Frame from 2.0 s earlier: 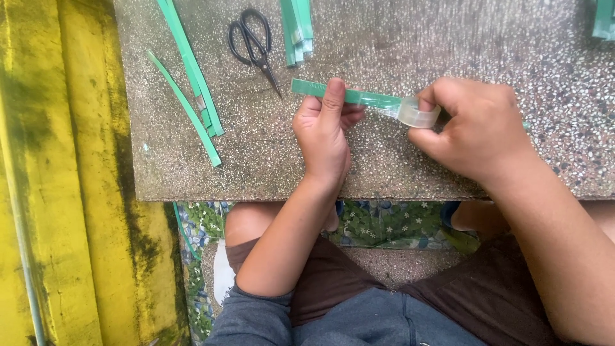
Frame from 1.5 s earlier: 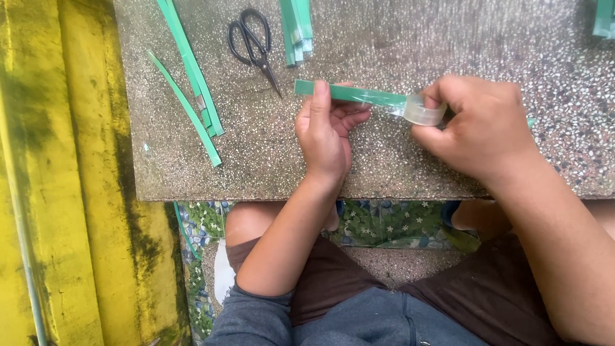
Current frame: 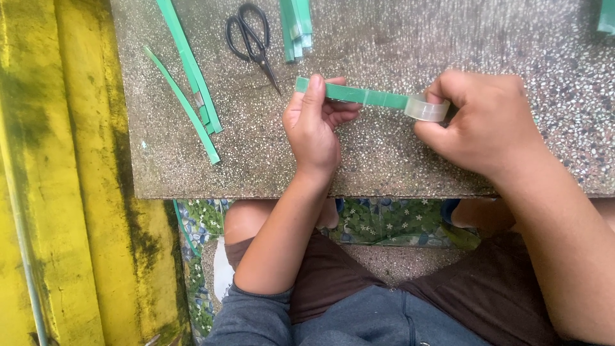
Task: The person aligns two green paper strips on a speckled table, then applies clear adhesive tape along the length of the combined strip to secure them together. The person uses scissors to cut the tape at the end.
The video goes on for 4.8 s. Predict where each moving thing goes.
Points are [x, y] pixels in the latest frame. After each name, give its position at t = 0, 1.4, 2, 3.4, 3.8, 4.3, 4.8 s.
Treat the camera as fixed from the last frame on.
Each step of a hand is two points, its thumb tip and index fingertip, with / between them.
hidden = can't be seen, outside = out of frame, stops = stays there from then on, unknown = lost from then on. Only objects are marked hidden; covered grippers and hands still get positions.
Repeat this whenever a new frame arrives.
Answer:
long green paper strip: [404, 102] [400, 88] [397, 89] [387, 94] [389, 94] [385, 97] [381, 98]
clear tape roll: [427, 109] [447, 99] [444, 99] [436, 104] [436, 105] [430, 108] [428, 109]
left hand: [315, 81]/[339, 81] [295, 74]/[323, 69] [327, 82]/[338, 77] [324, 87]/[341, 82] [336, 88]/[342, 83] [339, 87]/[339, 90] [340, 90]/[343, 88]
right hand: [427, 116]/[435, 109] [440, 98]/[454, 105] [437, 100]/[450, 101] [432, 110]/[441, 109] [429, 105]/[443, 112] [426, 109]/[435, 115] [424, 109]/[435, 114]

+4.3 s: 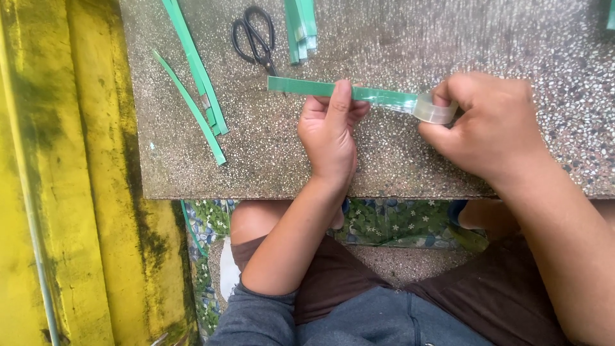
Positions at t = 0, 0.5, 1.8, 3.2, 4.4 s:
long green paper strip: [389, 98] [385, 99] [360, 91] [363, 93] [357, 97]
left hand: [343, 88]/[343, 91] [344, 92]/[347, 90] [316, 83]/[319, 88] [340, 87]/[338, 87] [363, 93]/[357, 91]

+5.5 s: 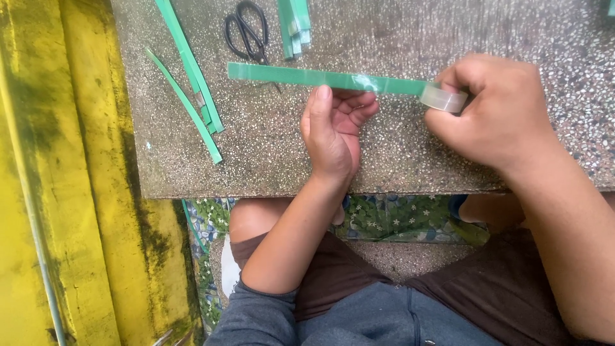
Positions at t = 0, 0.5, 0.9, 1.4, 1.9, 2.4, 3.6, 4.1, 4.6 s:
long green paper strip: [354, 82] [356, 84] [359, 86] [357, 87] [347, 81] [339, 79] [328, 81] [325, 84] [325, 86]
left hand: [324, 89]/[349, 84] [336, 88]/[344, 87] [354, 82]/[355, 84] [358, 82]/[360, 82] [333, 75]/[336, 78] [332, 73]/[337, 78] [351, 80]/[348, 83] [363, 84]/[354, 80] [369, 85]/[373, 85]
right hand: [440, 106]/[446, 106] [442, 105]/[449, 108] [440, 105]/[447, 104] [440, 106]/[451, 107] [448, 97]/[457, 95] [445, 94]/[458, 98] [438, 97]/[447, 101] [434, 103]/[442, 103] [433, 104]/[442, 107]

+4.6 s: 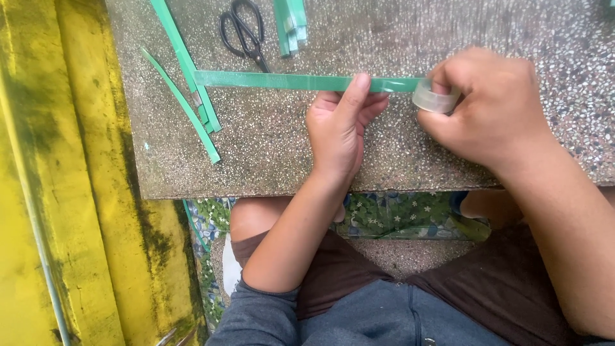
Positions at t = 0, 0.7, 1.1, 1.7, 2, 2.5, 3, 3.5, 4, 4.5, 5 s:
long green paper strip: [321, 83] [305, 86] [306, 82] [293, 74] [295, 75] [291, 75] [291, 76] [292, 77] [293, 76] [290, 74] [264, 67]
clear tape roll: [435, 96] [430, 100] [427, 100] [439, 90] [442, 89] [442, 87] [443, 87] [443, 86] [442, 85] [441, 85] [402, 85]
left hand: [365, 81]/[370, 81] [382, 84]/[386, 86] [376, 83]/[378, 90] [345, 73]/[343, 80] [347, 73]/[351, 75] [348, 75]/[353, 74] [348, 75]/[353, 77] [349, 76]/[355, 76] [349, 76]/[355, 76] [347, 77]/[350, 78] [337, 75]/[341, 77]
right hand: [431, 99]/[439, 102] [426, 104]/[435, 104] [427, 106]/[434, 105] [436, 94]/[443, 93] [438, 95]/[447, 89] [438, 90]/[447, 89] [440, 90]/[449, 89] [440, 91]/[450, 87] [440, 91]/[450, 87] [440, 94]/[445, 89] [426, 118]/[422, 68]

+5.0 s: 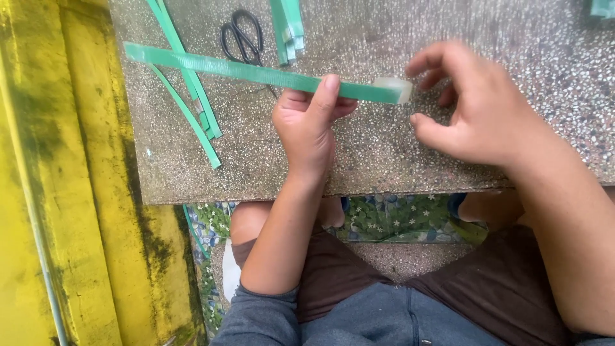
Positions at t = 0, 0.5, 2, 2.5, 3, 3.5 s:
long green paper strip: [263, 74] [318, 40] [341, 20] [344, 22] [348, 20] [353, 21]
clear tape roll: [394, 90] hidden [373, 127] [368, 128] [374, 126] [376, 126]
yellow-handled scissors: hidden hidden [599, 7] [477, 100] [472, 102] [469, 101]
left hand: [332, 81]/[336, 83] [388, 102]/[381, 97] [356, 81]/[360, 77] [357, 79]/[360, 76] [361, 80]/[362, 79] [363, 80]/[366, 81]
right hand: [418, 121]/[413, 74] [397, 118]/[403, 120] [574, 91]/[569, 27] [510, 137]/[518, 81] [512, 132]/[517, 86] [511, 130]/[511, 86]

